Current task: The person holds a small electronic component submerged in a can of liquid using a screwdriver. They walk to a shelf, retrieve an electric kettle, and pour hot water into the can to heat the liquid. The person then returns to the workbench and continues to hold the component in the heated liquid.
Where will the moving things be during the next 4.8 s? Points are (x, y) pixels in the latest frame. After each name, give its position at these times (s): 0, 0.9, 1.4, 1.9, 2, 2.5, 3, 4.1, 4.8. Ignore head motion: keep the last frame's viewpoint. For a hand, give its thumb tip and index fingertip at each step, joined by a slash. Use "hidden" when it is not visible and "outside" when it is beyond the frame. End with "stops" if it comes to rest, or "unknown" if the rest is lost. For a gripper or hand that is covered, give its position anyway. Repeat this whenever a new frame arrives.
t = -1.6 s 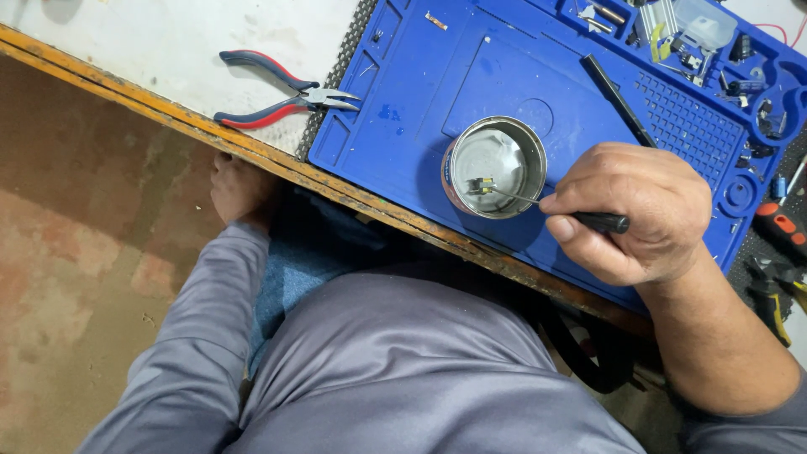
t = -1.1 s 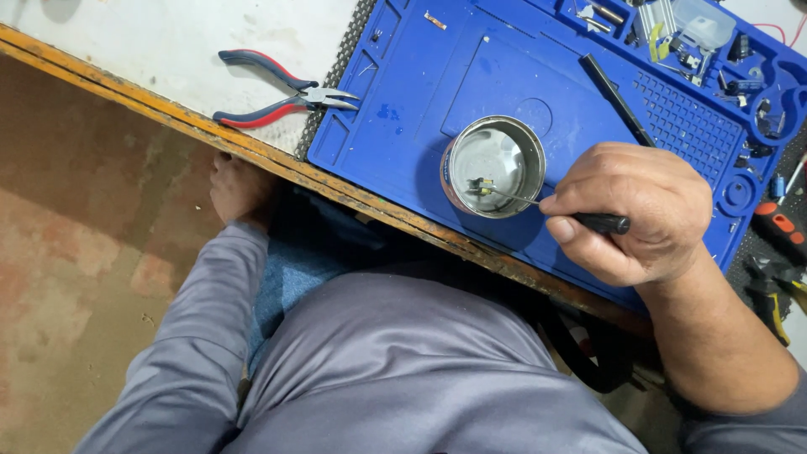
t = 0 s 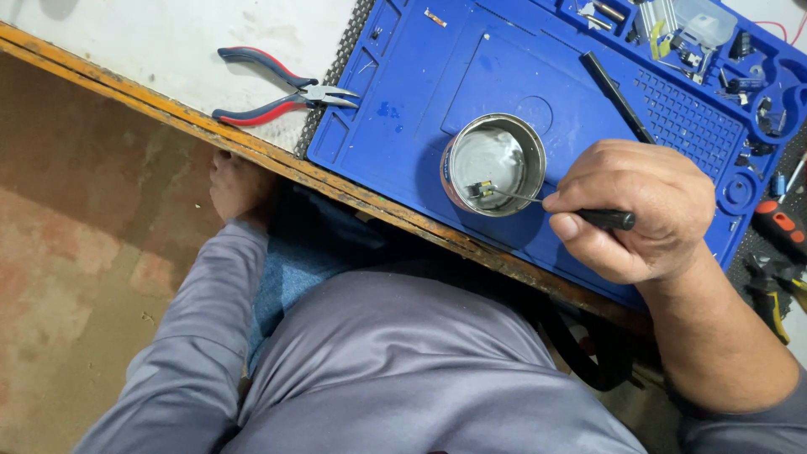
black-handled screwdriver: (571, 211) (572, 215) (566, 200) (573, 196) (566, 202) (571, 180) (596, 165) (581, 173) (576, 178)
small black and yellow electronic component: (480, 189) (483, 191) (483, 181) (483, 174) (483, 174) (492, 157) (504, 140) (495, 154) (494, 156)
right hand: (554, 204)/(562, 200) (553, 208)/(561, 201) (552, 196)/(556, 190) (554, 186)/(562, 179) (551, 196)/(556, 187) (552, 181)/(562, 171) (583, 153)/(596, 150) (566, 165)/(583, 167) (563, 172)/(580, 166)

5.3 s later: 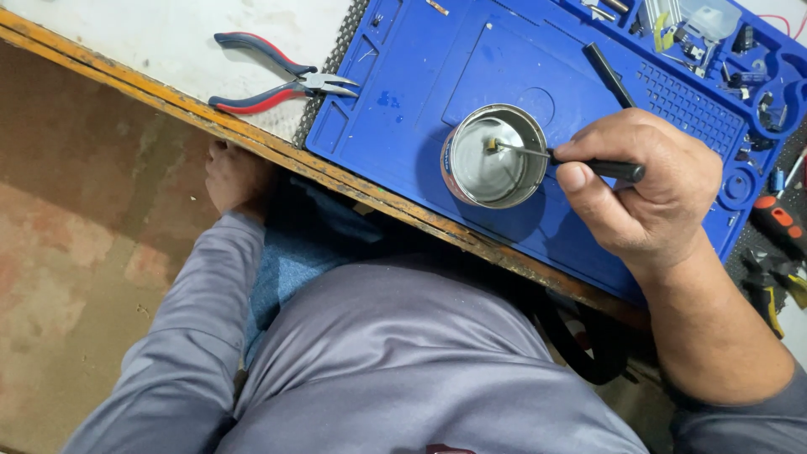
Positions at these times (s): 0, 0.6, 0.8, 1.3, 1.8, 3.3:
black-handled screwdriver: (576, 160) (575, 166) (580, 171) (580, 160) (587, 159) (748, 96)
open metal can: (496, 156) (496, 156) (496, 156) (496, 156) (496, 156) (484, 125)
left hand: (264, 141)/(232, 129) (262, 142)/(231, 132) (262, 143)/(234, 133) (262, 140)/(234, 131) (263, 140)/(231, 128) (496, 190)/(514, 60)
right hand: (564, 156)/(580, 156) (559, 163)/(578, 153) (566, 166)/(581, 157) (568, 153)/(588, 148) (572, 153)/(589, 152) (726, 110)/(732, 82)

